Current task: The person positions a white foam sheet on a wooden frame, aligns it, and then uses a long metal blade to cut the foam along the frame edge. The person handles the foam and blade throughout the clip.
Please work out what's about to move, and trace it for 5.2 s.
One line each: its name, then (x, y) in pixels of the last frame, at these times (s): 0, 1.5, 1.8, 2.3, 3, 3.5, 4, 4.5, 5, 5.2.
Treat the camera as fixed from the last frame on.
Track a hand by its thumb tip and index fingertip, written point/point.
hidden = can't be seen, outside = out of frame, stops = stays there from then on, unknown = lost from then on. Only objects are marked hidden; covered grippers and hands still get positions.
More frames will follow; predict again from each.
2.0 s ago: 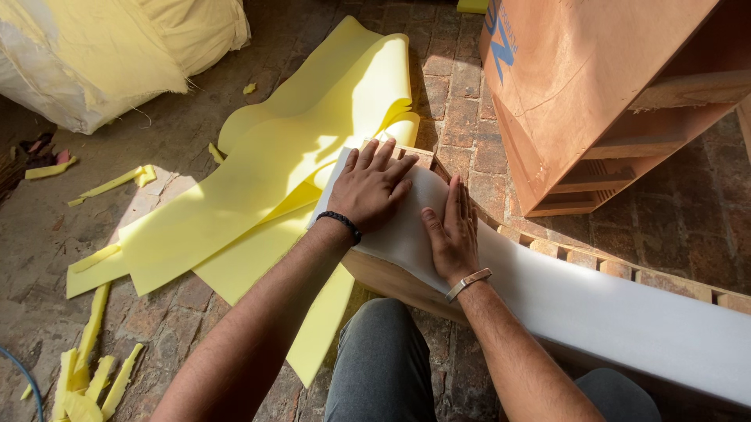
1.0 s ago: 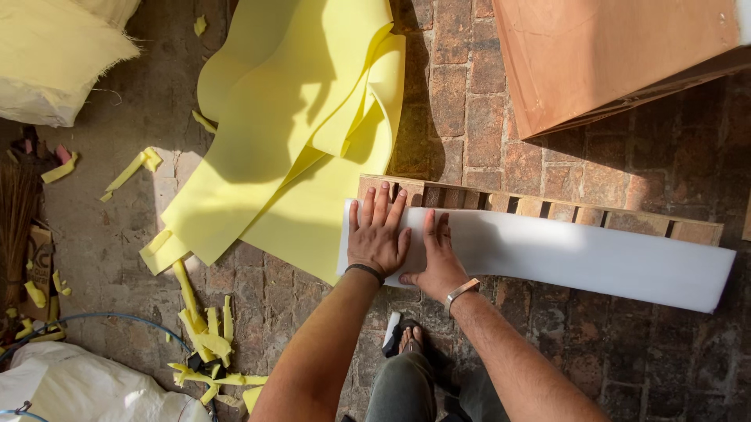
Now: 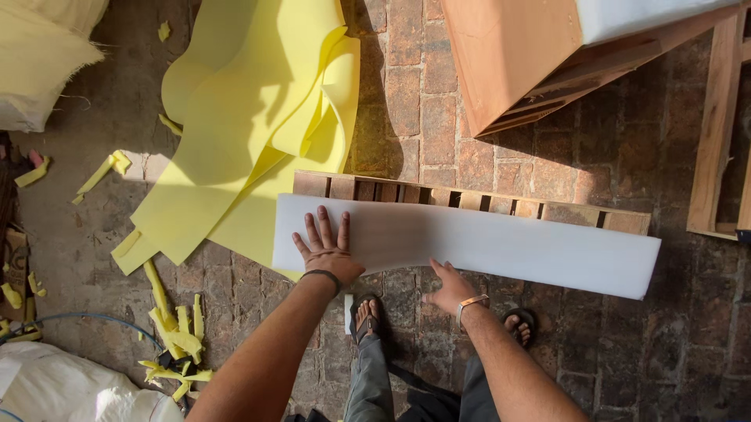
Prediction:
long white foam strip: (464, 240) (472, 220) (428, 204) (442, 198) (440, 223) (417, 190) (411, 184) (407, 179) (403, 174) (396, 175)
left hand: (363, 264)/(343, 208) (462, 260)/(462, 221) (547, 266)/(542, 236) (553, 266)/(547, 241) (416, 245)/(403, 225) (376, 201)/(354, 183) (360, 192)/(334, 190) (344, 193)/(337, 199) (383, 181)/(342, 173) (383, 185)/(347, 175)
right hand: (422, 294)/(433, 251) (565, 244)/(563, 227) (606, 268)/(609, 231) (610, 279)/(613, 241) (472, 276)/(471, 246) (349, 172)/(324, 171) (376, 167)/(334, 170) (371, 177)/(326, 176) (355, 173)/(331, 169) (320, 156)/(335, 166)

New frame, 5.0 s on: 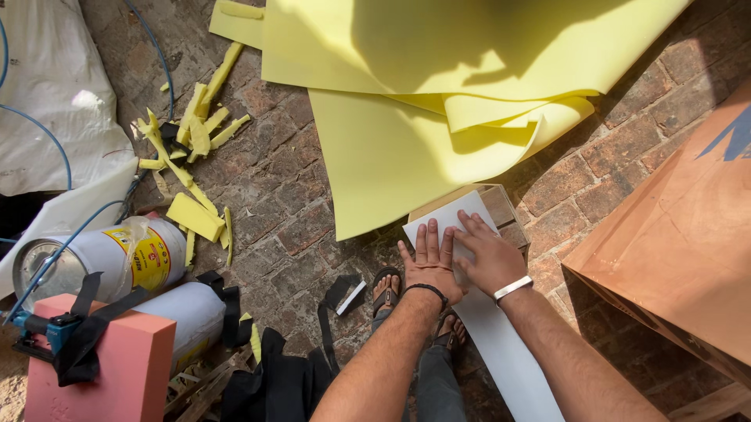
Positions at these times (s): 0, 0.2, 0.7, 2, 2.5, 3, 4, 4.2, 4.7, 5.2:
long white foam strip: (493, 328) (486, 318) (466, 297) (485, 301) (496, 307) (483, 299) (477, 310) (470, 303) (480, 310) (482, 313)
left hand: (466, 288)/(448, 227) (460, 286)/(446, 229) (455, 299)/(437, 237) (462, 279)/(441, 209) (457, 281)/(436, 206) (452, 280)/(432, 204) (409, 378)/(399, 351) (414, 414)/(407, 389) (407, 395)/(401, 378) outside
right hand: (461, 258)/(451, 224) (462, 208)/(457, 229) (439, 193)/(436, 219) (464, 246)/(468, 262) (476, 284)/(473, 290) (474, 281)/(475, 278) (464, 260)/(472, 260) (462, 259)/(486, 256) (468, 255)/(481, 251) (521, 384)/(516, 377)

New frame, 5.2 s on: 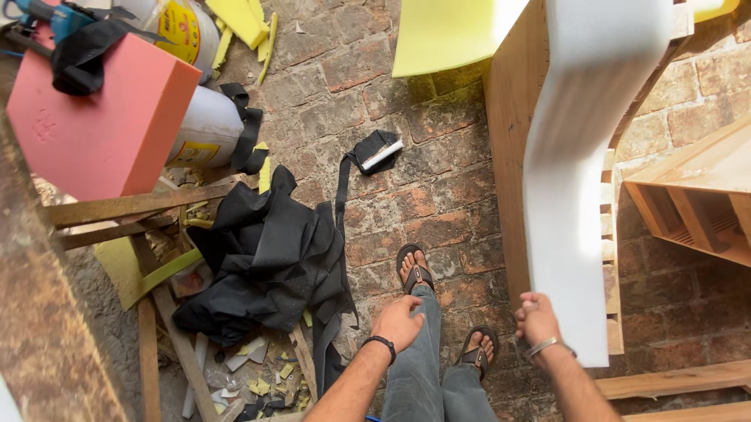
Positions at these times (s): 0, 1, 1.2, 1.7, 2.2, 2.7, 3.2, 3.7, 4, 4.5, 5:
long white foam strip: (567, 182) (567, 182) (567, 182) (567, 182) (567, 182) (567, 182) (567, 182) (567, 182) (567, 182) (567, 182) (481, 135)
long metal blade: hidden outside outside outside outside (138, 31) outside outside outside outside outside
left hand: (421, 316)/(416, 302) outside outside outside outside outside/(176, 286) outside outside outside outside outside
right hand: (527, 303)/(522, 296) outside outside outside outside outside/(115, 397) outside outside outside outside outside

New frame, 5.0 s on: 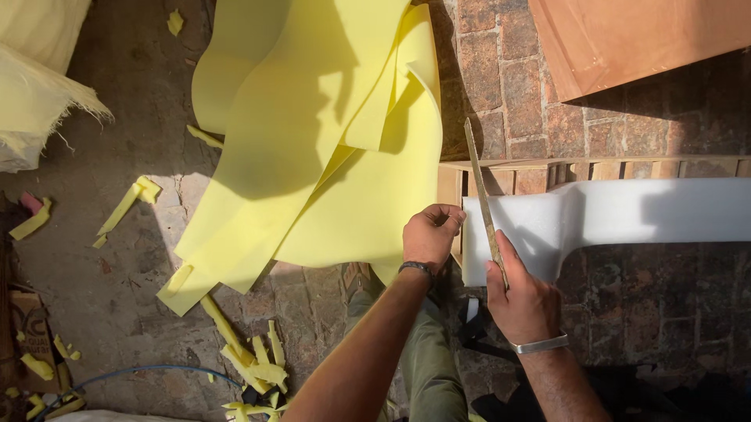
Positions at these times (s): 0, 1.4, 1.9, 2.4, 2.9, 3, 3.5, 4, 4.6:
long white foam strip: (610, 213) (602, 212) (602, 215) (598, 226) (586, 223) (586, 219) (585, 221) (589, 226) (591, 225)
long metal blade: (485, 202) (475, 203) (473, 263) (512, 325) (477, 244) (472, 229) (467, 245) (472, 251) (474, 271)
left hand: (463, 214)/(461, 216) (465, 206)/(462, 212) (464, 206)/(461, 213) (461, 210)/(458, 212) (456, 206)/(455, 208) (457, 207)/(455, 208) (457, 209)/(454, 209) (454, 209)/(450, 211) (448, 211)/(435, 207)
right hand: (489, 265)/(501, 231) (474, 283)/(489, 262) (464, 347)/(478, 328) (485, 413)/(517, 388) (476, 328)/(491, 290) (476, 320)/(491, 282) (472, 332)/(485, 286) (481, 340)/(493, 296) (482, 364)/(494, 315)

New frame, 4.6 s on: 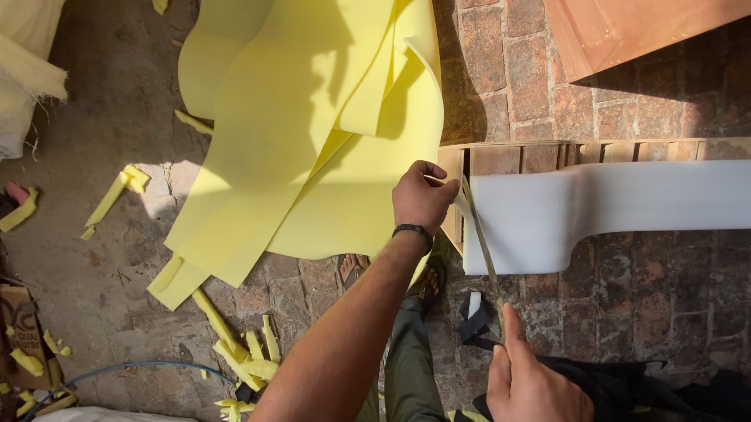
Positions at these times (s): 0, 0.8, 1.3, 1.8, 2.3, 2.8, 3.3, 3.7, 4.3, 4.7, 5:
long white foam strip: (614, 197) (630, 185) (629, 193) (629, 203) (627, 198) (624, 199) (624, 199) (612, 202) (606, 208) (601, 204) (600, 202)
long metal blade: (483, 250) (477, 226) (457, 312) (504, 211) (525, 207) (516, 208) (512, 225) (506, 240) (490, 210) (489, 215) (480, 195)
small white foam offcut: (464, 211) (460, 214) (382, 168) (376, 141) stops
left hand: (455, 184)/(441, 180) (439, 171)/(425, 170) (381, 166)/(367, 153) (476, 205)/(478, 195) (512, 224)/(485, 194) (467, 223)/(461, 205) (472, 217)/(469, 210) (476, 199)/(474, 200) (482, 189)/(475, 200) (476, 192)/(467, 201) (469, 185)/(463, 197)
right hand: (494, 347)/(506, 295) (488, 303)/(502, 271) (483, 390)/(486, 342) (510, 283)/(525, 236) (527, 283)/(547, 242) (525, 265)/(540, 230) (512, 281)/(529, 241) (508, 307)/(523, 265) (496, 273)/(510, 237) (498, 278)/(510, 239) (485, 259)/(500, 221)

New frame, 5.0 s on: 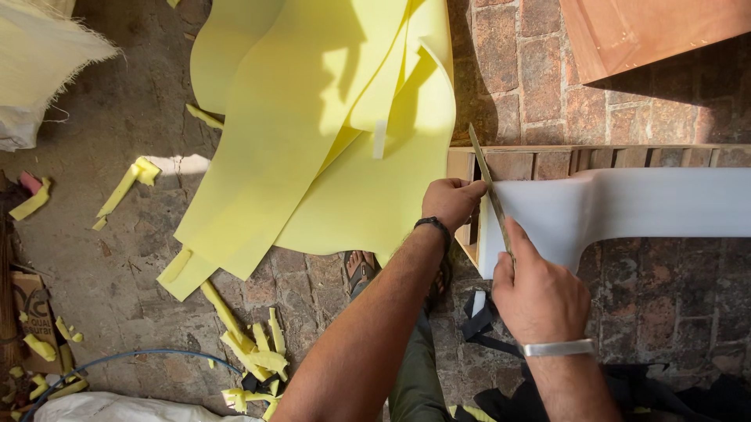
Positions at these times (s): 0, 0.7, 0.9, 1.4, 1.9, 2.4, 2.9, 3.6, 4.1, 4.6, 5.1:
long metal blade: (493, 197) (489, 206) (497, 234) (499, 249) (495, 264) (537, 244) (619, 281) (655, 355) (657, 351) outside outside
thin white foam sliver: hidden (477, 196) (476, 198) (472, 201) (459, 196) (343, 258) (343, 258) (343, 258) (343, 258) (343, 258) hidden
left hand: (482, 187)/(476, 199) (472, 189)/(468, 201) (471, 188)/(466, 200) (463, 185)/(458, 198) (452, 183)/(448, 194) (452, 214)/(453, 201) (469, 230)/(437, 175) (515, 331)/(527, 256) (559, 303)/(568, 251) (586, 286)/(566, 245) (705, 248)/(678, 217)
right hand: (499, 263)/(514, 224) (493, 261)/(512, 224) (507, 313)/(521, 268) (505, 337)/(521, 290) (503, 354)/(516, 304) (528, 361)/(556, 327) (554, 369)/(539, 363) outside/(577, 410) outside/(608, 413) outside/(737, 368) outside

